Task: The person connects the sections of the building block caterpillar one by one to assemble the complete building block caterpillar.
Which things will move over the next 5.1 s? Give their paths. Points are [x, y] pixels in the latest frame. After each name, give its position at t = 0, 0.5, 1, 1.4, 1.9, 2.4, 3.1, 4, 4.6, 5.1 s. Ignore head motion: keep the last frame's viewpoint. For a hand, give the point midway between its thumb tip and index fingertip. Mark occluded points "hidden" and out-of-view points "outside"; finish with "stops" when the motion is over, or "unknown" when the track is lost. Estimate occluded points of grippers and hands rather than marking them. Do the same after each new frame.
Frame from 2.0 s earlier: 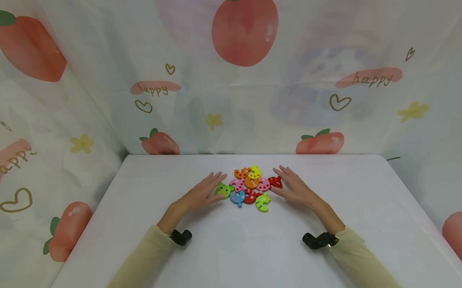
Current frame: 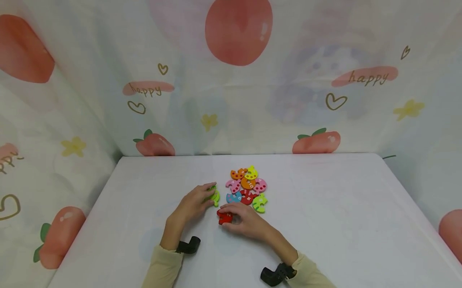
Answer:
red dotted caterpillar block: [225, 217] [227, 210] [226, 201] stops
blue caterpillar block: [234, 198] [235, 193] [234, 185] stops
right hand: [229, 219] [232, 211] [230, 199] [229, 205] stops

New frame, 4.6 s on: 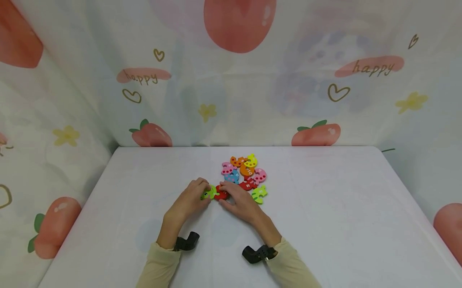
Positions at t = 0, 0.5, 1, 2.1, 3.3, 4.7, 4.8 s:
green caterpillar head block: [209, 192] [209, 192] [207, 190] [206, 187] [195, 177] [187, 176] [187, 176]
red dotted caterpillar block: [221, 193] [221, 193] [218, 193] [215, 193] [205, 186] [197, 186] [198, 185]
left hand: [220, 195] [220, 195] [217, 194] [217, 191] [212, 183] [205, 181] [205, 180]
right hand: [227, 195] [227, 196] [226, 196] [225, 196] [238, 183] [238, 173] [240, 167]

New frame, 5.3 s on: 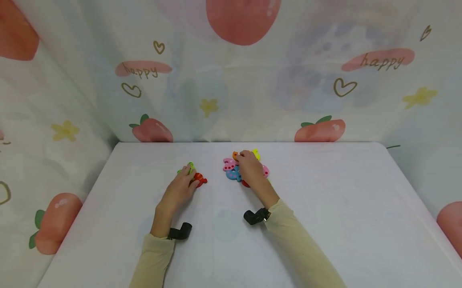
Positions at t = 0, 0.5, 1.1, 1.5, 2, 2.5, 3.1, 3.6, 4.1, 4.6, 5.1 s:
green caterpillar head block: [187, 170] [187, 171] [187, 171] [187, 170] [187, 170] [191, 172] [194, 175] stops
red dotted caterpillar block: [198, 180] [198, 180] [198, 179] [198, 180] [198, 180] [198, 184] [200, 187] stops
orange dotted caterpillar block: [238, 156] [238, 155] [239, 155] [239, 155] [238, 150] [227, 177] [216, 193] [216, 193] [215, 193] stops
left hand: [205, 176] [206, 176] [206, 175] [206, 175] [206, 175] [207, 179] [209, 183] stops
right hand: [245, 162] [245, 159] [245, 158] [246, 157] [245, 150] [232, 179] [222, 195] stops

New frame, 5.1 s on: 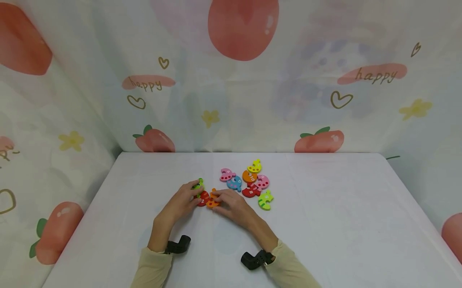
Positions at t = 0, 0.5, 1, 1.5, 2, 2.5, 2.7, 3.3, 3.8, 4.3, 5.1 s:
right hand: [221, 205] [220, 205] [221, 207] [229, 194] [234, 189] [238, 182] stops

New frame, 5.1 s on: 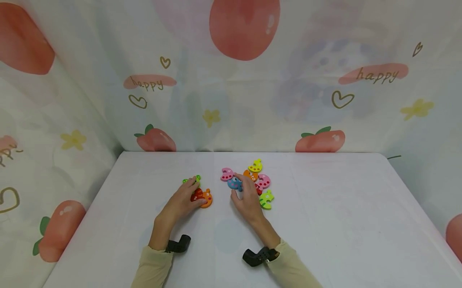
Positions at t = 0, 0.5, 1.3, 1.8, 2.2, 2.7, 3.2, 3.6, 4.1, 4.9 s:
pink dotted caterpillar block: [227, 174] [227, 174] [227, 174] [227, 174] [227, 174] [227, 174] [227, 174] [227, 174] [227, 175] [215, 182]
right hand: [241, 182] [241, 182] [241, 182] [239, 184] [239, 184] [237, 185] [236, 185] [235, 181] [231, 176] [220, 182]

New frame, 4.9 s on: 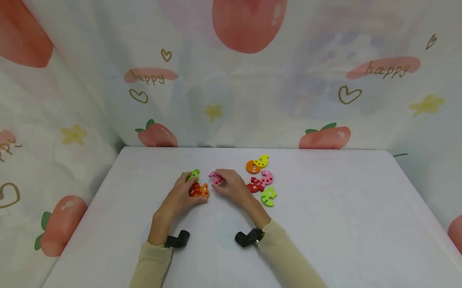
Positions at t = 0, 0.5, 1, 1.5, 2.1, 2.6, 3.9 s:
pink dotted caterpillar block: [217, 178] [208, 184] stops
right hand: [222, 178] [213, 185] [213, 186] [230, 182] [271, 180] [284, 174] [283, 180]

